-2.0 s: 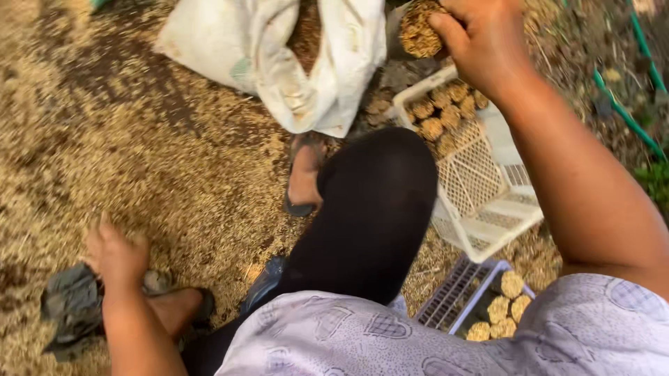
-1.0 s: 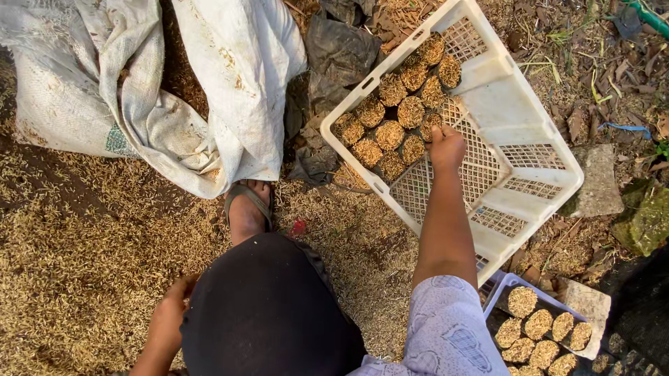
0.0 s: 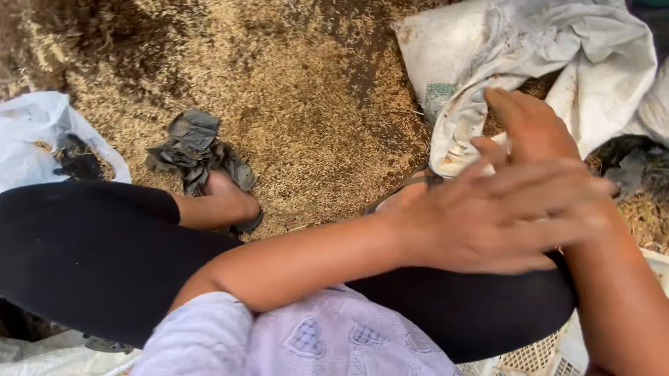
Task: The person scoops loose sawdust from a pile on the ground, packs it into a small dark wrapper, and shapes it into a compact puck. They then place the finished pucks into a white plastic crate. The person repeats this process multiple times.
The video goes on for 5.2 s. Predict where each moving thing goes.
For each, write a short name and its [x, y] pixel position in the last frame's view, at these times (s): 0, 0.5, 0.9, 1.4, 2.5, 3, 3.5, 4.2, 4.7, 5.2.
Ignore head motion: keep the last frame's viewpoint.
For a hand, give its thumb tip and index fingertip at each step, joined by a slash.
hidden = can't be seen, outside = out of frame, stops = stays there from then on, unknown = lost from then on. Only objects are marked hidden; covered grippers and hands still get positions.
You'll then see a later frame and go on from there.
small black plastic planting bag: hidden hidden [269, 118] [313, 130] [345, 128] [321, 123] [328, 118] [331, 138] [322, 126] [317, 121]
left hand: [529, 266]/[574, 223] [223, 143]/[224, 130] [259, 118]/[258, 107] [297, 118]/[304, 110] [317, 139]/[312, 130] [299, 122]/[297, 113] [301, 120]/[300, 115] [304, 130]/[305, 128] [294, 129]/[288, 117] [289, 128]/[285, 119]
right hand: [477, 142]/[492, 92] [373, 129]/[369, 106] [318, 127]/[308, 109] [328, 152]/[331, 139] [358, 106]/[352, 125] [320, 146]/[321, 134] [338, 131]/[333, 141] [311, 187]/[318, 155] [320, 150]/[322, 145] [313, 133]/[328, 153]

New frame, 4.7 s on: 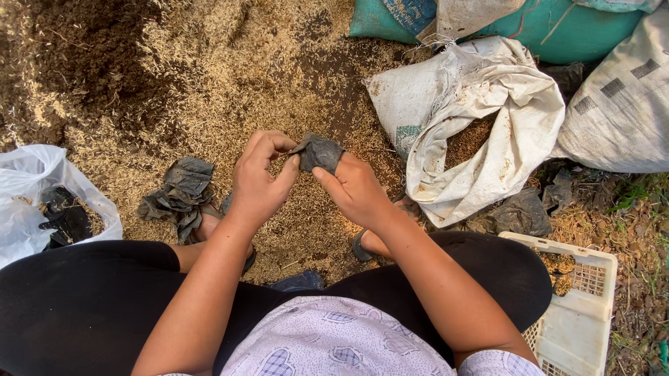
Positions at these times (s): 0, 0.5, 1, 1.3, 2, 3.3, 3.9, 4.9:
small black plastic planting bag: [319, 154] [308, 149] [271, 165] [264, 175] [254, 171] [260, 169] [259, 170] [253, 167]
heap of loose sawdust and husks: [282, 113] [282, 113] [282, 113] [282, 113] [286, 136] [306, 146] [295, 143] [281, 126]
left hand: [295, 157]/[289, 147] [283, 156]/[280, 149] [257, 166]/[250, 161] [263, 160]/[247, 156] [253, 176]/[254, 162] [252, 167]/[245, 164] [255, 166]/[248, 161] [256, 157]/[248, 150]
right hand: [318, 174]/[317, 170] [306, 160]/[318, 178] [265, 177]/[272, 177] [273, 150]/[281, 156] [291, 128]/[295, 119] [325, 158]/[341, 140] [306, 135]/[312, 122] [283, 25]/[285, 18]

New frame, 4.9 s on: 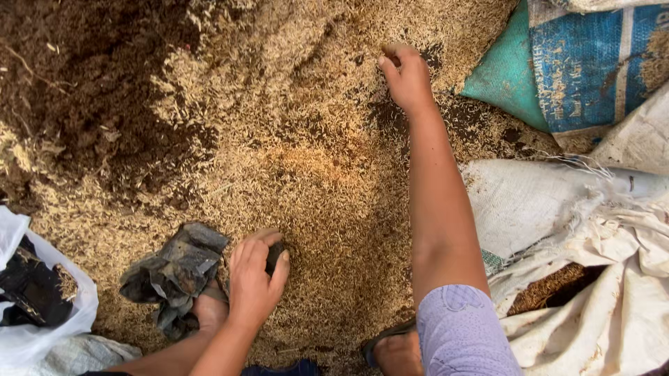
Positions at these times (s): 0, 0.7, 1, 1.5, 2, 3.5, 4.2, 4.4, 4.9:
small black plastic planting bag: [275, 257] [267, 264] [266, 260] [264, 288] stops
heap of loose sawdust and husks: [329, 214] [324, 176] [314, 183] [377, 228] [367, 228] [372, 215] [394, 267] [410, 262] [376, 263]
left hand: [282, 253]/[275, 236] [276, 255]/[274, 242] [277, 252]/[276, 240] [299, 232]/[293, 211] [363, 228]/[331, 200] [341, 152]/[319, 123] [414, 220]/[400, 213] [397, 246]/[379, 225] [365, 242]/[340, 215]
right hand: [377, 59]/[383, 47] [373, 47]/[381, 32] [292, 131]/[298, 111] [445, 219]/[464, 202] [371, 223]/[374, 217] [391, 214]/[400, 192] [399, 227]/[398, 217] [424, 257]/[425, 240] [374, 250]/[376, 243]

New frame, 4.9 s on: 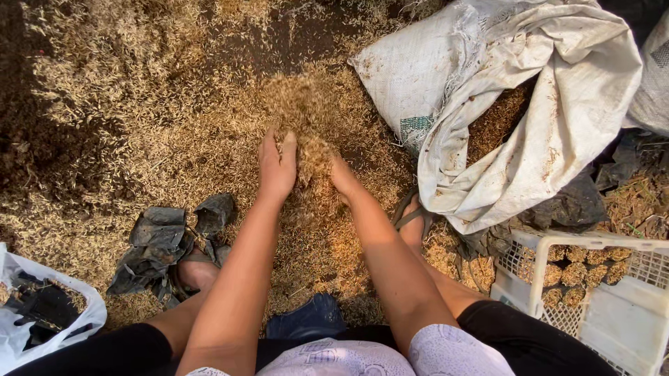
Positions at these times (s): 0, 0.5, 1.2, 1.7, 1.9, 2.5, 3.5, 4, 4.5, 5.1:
small black plastic planting bag: [214, 213] [214, 213] [214, 213] [214, 240] [215, 230] [232, 222] [237, 213] [243, 211] [242, 211] [229, 216]
heap of loose sawdust and husks: [308, 146] [319, 136] [319, 155] [288, 200] [317, 188] [298, 215] [298, 175] [289, 200] [285, 181] [285, 181]
left hand: [292, 131]/[270, 121] [280, 104]/[252, 89] [238, 142]/[235, 123] [202, 250]/[199, 246] [207, 239]/[203, 235] [222, 238]/[220, 215] [227, 223]/[221, 208] [228, 225]/[229, 199] [235, 225]/[228, 207] [225, 213]/[223, 203]
right hand: [324, 149]/[333, 148] [348, 99]/[357, 76] [370, 146]/[383, 138] [291, 223]/[294, 182] [356, 177]/[374, 149] [331, 208]/[338, 183] [308, 191]/[329, 157] [303, 179]/[298, 171] [263, 228]/[238, 217] [251, 225]/[236, 216]

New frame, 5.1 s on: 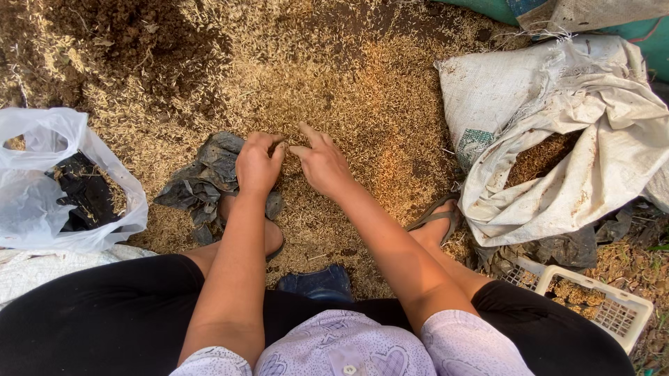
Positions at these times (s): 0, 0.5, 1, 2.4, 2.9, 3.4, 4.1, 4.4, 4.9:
small black plastic planting bag: [280, 153] [288, 148] [290, 155] [290, 154] [291, 147] [286, 153] [286, 148] [279, 146] [259, 132]
heap of loose sawdust and husks: [345, 115] [345, 115] [345, 115] [345, 115] [350, 123] [341, 115] [341, 115] [341, 115] [320, 115]
left hand: [281, 146]/[280, 138] [285, 153]/[281, 127] [282, 145]/[282, 141] [288, 142]/[289, 137] [278, 136]/[276, 133] [270, 147]/[271, 138] [283, 151]/[274, 137] [279, 151]/[269, 140] [264, 132]/[256, 127]
right hand: [304, 157]/[291, 149] [298, 165]/[317, 152] [296, 161]/[296, 154] [310, 140]/[310, 137] [364, 138]/[366, 125] [301, 156]/[296, 139] [286, 160]/[293, 135] [284, 145]/[286, 132] [328, 140]/[330, 131]

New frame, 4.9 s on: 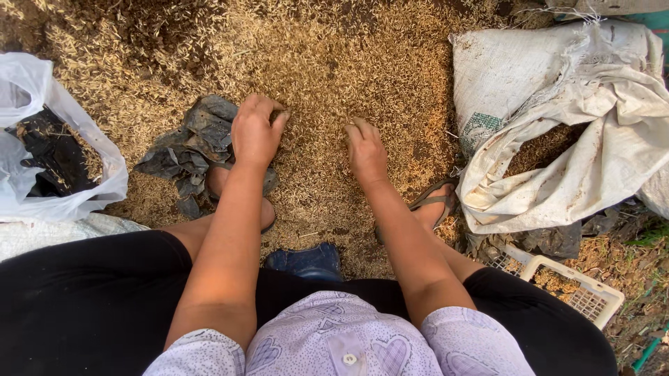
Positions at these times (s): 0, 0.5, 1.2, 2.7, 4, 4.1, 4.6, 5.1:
small black plastic planting bag: [278, 117] [288, 141] [292, 145] [667, 358] [561, 299] [561, 301] [592, 297] hidden
left hand: [284, 117]/[276, 111] [279, 143]/[270, 125] [295, 146]/[282, 133] [307, 160]/[297, 145] [315, 164]/[302, 144] [308, 160]/[296, 140] [287, 145]/[279, 128] [258, 166]/[240, 154]
right hand: [347, 130]/[349, 121] [306, 140]/[301, 124] [298, 137]/[305, 134] outside [567, 303]/[551, 304] [571, 308]/[553, 306] [591, 304]/[593, 303] [627, 262]/[655, 238]

